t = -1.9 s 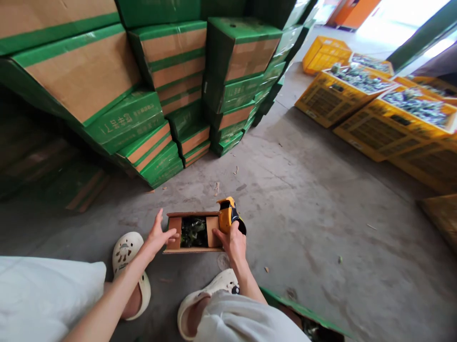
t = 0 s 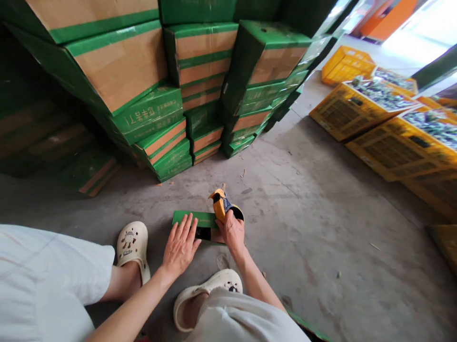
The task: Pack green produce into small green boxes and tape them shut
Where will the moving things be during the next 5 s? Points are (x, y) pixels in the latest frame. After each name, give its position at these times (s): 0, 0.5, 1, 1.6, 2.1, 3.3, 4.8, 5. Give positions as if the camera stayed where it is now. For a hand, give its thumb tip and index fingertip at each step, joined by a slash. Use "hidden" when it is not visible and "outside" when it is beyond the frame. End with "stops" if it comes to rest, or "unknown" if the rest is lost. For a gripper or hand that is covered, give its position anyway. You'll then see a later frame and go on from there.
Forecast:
yellow tape dispenser: (224, 206) (223, 207) (218, 224) (202, 227) (196, 228) (194, 228) (196, 229) (208, 234)
left hand: (198, 239)/(198, 219) (199, 249)/(204, 218) (193, 246)/(199, 221) (185, 231)/(190, 222) (181, 219)/(182, 220) (157, 210)/(157, 214) (187, 246)/(187, 207) (186, 245)/(188, 208)
right hand: (220, 221)/(224, 218) (219, 221)/(223, 217) (224, 222)/(221, 233) (203, 227)/(210, 233) (198, 228)/(208, 231) (192, 227)/(210, 232) (194, 228)/(212, 234) (205, 233)/(222, 239)

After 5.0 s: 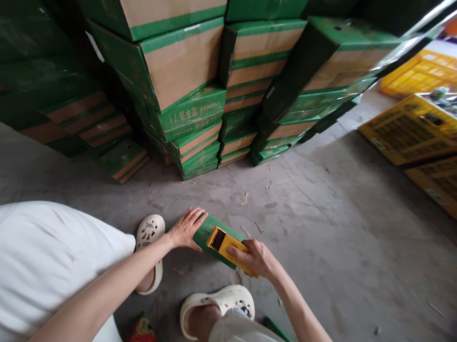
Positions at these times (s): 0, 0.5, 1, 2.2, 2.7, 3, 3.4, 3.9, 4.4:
yellow tape dispenser: (229, 249) (228, 247) (243, 259) (261, 272) (278, 282) (253, 265) (278, 267) (248, 270) (241, 264)
left hand: (202, 253)/(208, 214) (207, 255)/(215, 218) (209, 253)/(218, 221) (229, 267)/(241, 236) (231, 270)/(245, 238) (228, 271)/(244, 237) (223, 244)/(221, 214) (228, 246)/(227, 251) (226, 245)/(222, 247)
right hand: (227, 248)/(244, 258) (224, 243)/(238, 253) (242, 257)/(256, 269) (255, 266)/(269, 278) (270, 278)/(286, 292) (251, 258)/(256, 264) (278, 264)/(281, 282) (254, 274)/(262, 282) (245, 270)/(256, 276)

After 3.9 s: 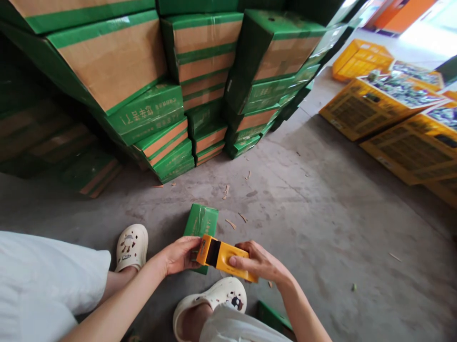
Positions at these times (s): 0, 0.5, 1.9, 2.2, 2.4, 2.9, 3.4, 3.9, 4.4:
small green cardboard box: (199, 237) (199, 237) (200, 238) (193, 234) (184, 232) (192, 239) (200, 243) (199, 241) (192, 235)
yellow tape dispenser: (225, 257) (219, 253) (234, 242) (224, 239) (199, 234) (213, 244) (238, 259) (240, 260) (219, 247)
left hand: (205, 238)/(208, 243) (204, 237)/(202, 241) (194, 231)/(183, 219) (186, 227)/(174, 215) (171, 219)/(163, 209) (193, 225)/(187, 214) (197, 224)/(195, 215) (194, 224)/(188, 215) (184, 218)/(176, 209)
right hand: (229, 259)/(241, 266) (221, 258)/(235, 262) (229, 243)/(242, 247) (217, 240)/(232, 245) (196, 235)/(208, 240) (208, 245)/(224, 251) (234, 257)/(248, 265) (236, 260)/(248, 267) (217, 248)/(230, 256)

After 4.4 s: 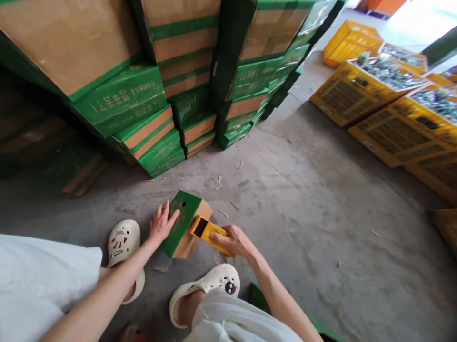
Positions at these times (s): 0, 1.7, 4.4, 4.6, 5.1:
small green cardboard box: (186, 225) (191, 224) (154, 213) (88, 185) (53, 139)
yellow tape dispenser: (211, 235) (219, 242) hidden hidden hidden
left hand: (176, 210)/(168, 201) (181, 232)/(177, 208) (159, 220)/(153, 197) (101, 185)/(90, 165) (62, 169)/(65, 159)
right hand: (208, 236)/(222, 243) (214, 240)/(226, 252) unknown

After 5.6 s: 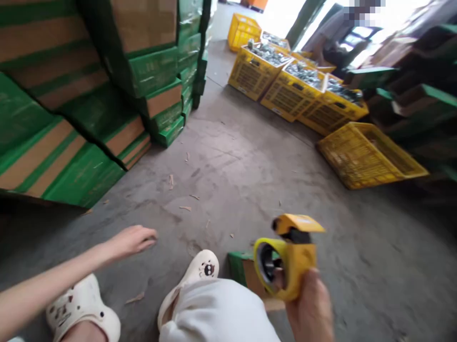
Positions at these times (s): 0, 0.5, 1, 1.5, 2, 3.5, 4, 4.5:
small green cardboard box: (254, 279) (274, 279) (222, 225) (157, 229) (150, 228) (144, 232) (145, 229) (151, 230)
yellow tape dispenser: (289, 256) (335, 298) (273, 242) (197, 208) (188, 202) (169, 196) (169, 197) (170, 204)
left hand: (149, 244)/(153, 244) (254, 261)/(248, 261) (194, 218)/(193, 219) (129, 221)/(130, 208) unknown
right hand: (329, 276)/(301, 268) (346, 300)/(330, 299) (275, 245)/(265, 248) (193, 215)/(202, 222) (176, 220)/(189, 213) (170, 209)/(170, 202) (172, 212)/(172, 204) (173, 229)/(175, 212)

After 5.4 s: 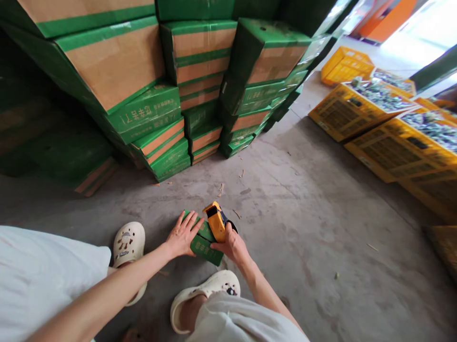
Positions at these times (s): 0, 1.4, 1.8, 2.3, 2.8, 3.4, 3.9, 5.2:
small green cardboard box: (202, 239) (199, 237) (198, 234) (202, 234) (193, 229) (196, 234) (197, 235) (192, 234)
yellow tape dispenser: (218, 222) (216, 221) (214, 220) (216, 219) (222, 229) (217, 234) (205, 240) (221, 238)
left hand: (197, 254)/(203, 220) (196, 252)/(201, 227) (197, 250)/(201, 226) (195, 249)/(203, 217) (199, 242)/(193, 214) (198, 249)/(193, 221) (192, 238)/(191, 228) (186, 240)/(182, 223)
right hand: (214, 245)/(222, 230) (213, 236)/(218, 223) (210, 234)/(216, 221) (212, 231)/(218, 223) (223, 235)/(223, 237) (216, 237)/(220, 243) (205, 240)/(212, 250) (227, 239)/(222, 244)

